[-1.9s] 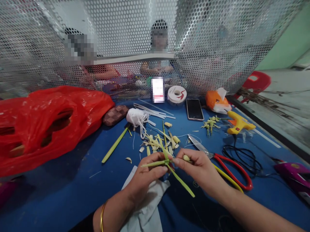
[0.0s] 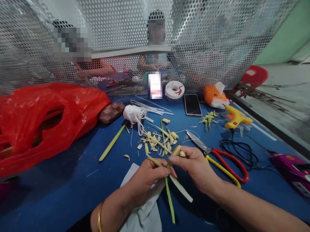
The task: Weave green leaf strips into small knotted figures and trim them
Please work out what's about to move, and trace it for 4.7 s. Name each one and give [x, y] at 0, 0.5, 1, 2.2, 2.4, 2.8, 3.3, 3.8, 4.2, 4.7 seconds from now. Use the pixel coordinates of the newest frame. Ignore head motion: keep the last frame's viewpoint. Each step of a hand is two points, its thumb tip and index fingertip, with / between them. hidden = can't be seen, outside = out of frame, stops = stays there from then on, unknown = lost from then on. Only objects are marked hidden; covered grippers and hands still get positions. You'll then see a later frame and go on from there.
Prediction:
woven green leaf figure: [168, 169] [171, 171] [171, 174] [166, 158] [165, 157] [166, 160] [166, 167] [171, 158] [168, 161] [168, 170]
small pale rolled leaf piece: [183, 154] [180, 159] [180, 161] [179, 175] [177, 172] [188, 152] [187, 156] [194, 147] [190, 151] [185, 155]
left hand: [172, 171]/[177, 177] [181, 181]/[173, 178] [181, 183]/[180, 185] [168, 160]/[163, 157] [166, 158]/[162, 155] [167, 159]/[168, 158] [171, 166]/[172, 168] [159, 152]/[165, 150] [168, 158]/[172, 157] [174, 169]/[174, 170]
right hand: [168, 158]/[173, 165] [169, 163]/[169, 163] [165, 165]/[173, 172] [172, 170]/[175, 182] [168, 168]/[171, 177] [173, 152]/[174, 159] [172, 156]/[176, 165] [178, 147]/[181, 154] [175, 150]/[177, 157] [170, 156]/[175, 165]

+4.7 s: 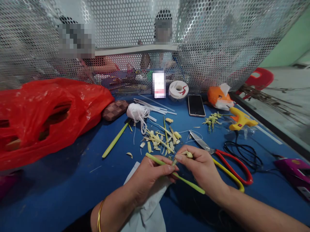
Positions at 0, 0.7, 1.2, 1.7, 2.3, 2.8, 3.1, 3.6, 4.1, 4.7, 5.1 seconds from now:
woven green leaf figure: [172, 169] [170, 157] [167, 156] [166, 152] [169, 155] [168, 154] [170, 155] [171, 160] [171, 162] stops
small pale rolled leaf piece: [189, 155] [186, 153] [185, 157] [197, 144] [168, 155] [167, 153] [169, 154] [169, 156] hidden hidden hidden
left hand: [178, 168]/[178, 169] [167, 151]/[168, 150] [170, 155]/[167, 153] [165, 150]/[166, 149] [175, 159]/[175, 154] [173, 158]/[174, 153] [171, 157]/[171, 152] [172, 159]/[171, 156] [170, 158]/[169, 162] [168, 158]/[169, 163] [173, 160]/[169, 161]
right hand: [175, 155]/[179, 164] [172, 154]/[174, 162] [173, 157]/[177, 166] [200, 143]/[186, 132] [175, 157]/[171, 157] [177, 156]/[172, 156] [179, 153]/[177, 146] [179, 157]/[177, 156] [175, 157]/[175, 152] [170, 161]/[170, 158] [174, 158]/[172, 162]

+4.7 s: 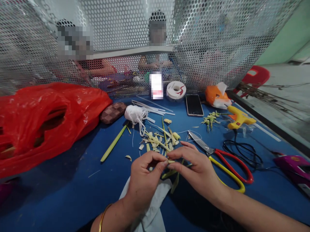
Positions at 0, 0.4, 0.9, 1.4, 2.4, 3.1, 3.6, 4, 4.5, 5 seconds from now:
woven green leaf figure: [170, 165] [171, 166] [177, 167] [171, 157] [170, 163] [171, 162] [170, 161] [173, 162] [173, 163] [174, 164]
left hand: [167, 160]/[168, 165] [171, 162]/[168, 163] [178, 177]/[179, 172] [171, 157]/[171, 157] [176, 169]/[174, 160] [174, 167]/[174, 163] [173, 163]/[171, 166] [176, 166]/[174, 167] [174, 162]/[172, 164] [176, 164]/[172, 168]
right hand: [169, 163]/[169, 160] [173, 160]/[170, 164] [179, 153]/[176, 155] [177, 155]/[175, 158] [176, 159]/[171, 162] [174, 160]/[175, 164] [174, 158]/[174, 159] [173, 157]/[179, 167] [173, 157]/[179, 166] [170, 159]/[175, 164]

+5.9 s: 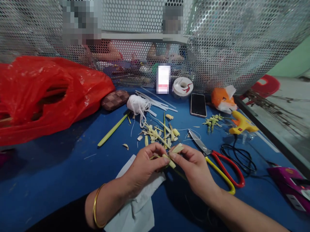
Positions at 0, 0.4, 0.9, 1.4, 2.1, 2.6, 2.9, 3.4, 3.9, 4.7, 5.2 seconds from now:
woven green leaf figure: [171, 159] [171, 158] [171, 155] [169, 157] [168, 155] [169, 155] [169, 154] [167, 153] [158, 147] [153, 144] [153, 146]
thin pale tying strand: hidden hidden hidden hidden hidden hidden hidden [187, 130] [187, 130] [178, 126] [172, 131]
left hand: [172, 160]/[166, 159] [172, 159]/[171, 159] [173, 160]/[173, 160] [172, 156]/[167, 158] [170, 154]/[166, 156] [172, 158]/[168, 156] [172, 155]/[169, 156] [170, 150]/[165, 153] [159, 144]/[156, 145] [155, 141]/[153, 144] [154, 142]/[153, 146]
right hand: [169, 153]/[170, 160] [171, 152]/[174, 161] [172, 150]/[176, 159] [171, 151]/[174, 160] [169, 149]/[171, 158] [170, 150]/[173, 158] [170, 151]/[172, 157] [194, 136]/[193, 139] [199, 131]/[198, 132] [183, 124]/[180, 127] [176, 127]/[177, 131]

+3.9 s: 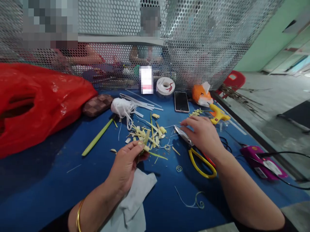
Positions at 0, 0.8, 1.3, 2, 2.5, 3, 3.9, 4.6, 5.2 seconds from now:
woven green leaf figure: [145, 147] [140, 145] [139, 147] [130, 137] [125, 132] [124, 131] [131, 133] [141, 150] [127, 131]
thin pale tying strand: [172, 126] [164, 124] [158, 130] [137, 126] [135, 123] [134, 119] [133, 130] [135, 136] hidden
left hand: [145, 144]/[143, 145] [141, 141]/[140, 145] [139, 143]/[140, 147] [129, 133]/[132, 139] [127, 129]/[127, 135] [124, 129]/[125, 130] [130, 132]/[130, 132] [141, 150]/[142, 149] [125, 130]/[125, 130]
right hand: [182, 126]/[181, 127] [168, 122]/[166, 125] [162, 126]/[163, 129] [138, 132]/[140, 137] [144, 126]/[146, 131] [145, 122]/[147, 128] [140, 131]/[140, 136] [136, 132]/[143, 134] [136, 131]/[136, 138]

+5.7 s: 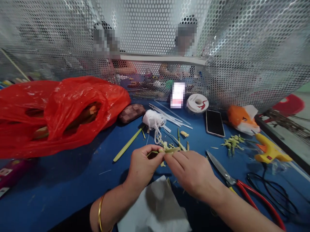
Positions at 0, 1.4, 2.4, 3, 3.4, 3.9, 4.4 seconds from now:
woven green leaf figure: [166, 151] [166, 160] [168, 153] [165, 154] [164, 153] [165, 152] [162, 151]
left hand: [164, 153]/[165, 152] [171, 168]/[173, 169] [169, 150]/[168, 150] [165, 149]/[163, 151] [164, 150]/[161, 151] [167, 147]/[167, 149] [165, 153]/[163, 149]
right hand: [169, 159]/[168, 164] [174, 154]/[173, 160] [173, 148]/[179, 154] [168, 146]/[172, 155] [168, 148]/[173, 157] [168, 148]/[174, 157] [165, 160]/[168, 166]

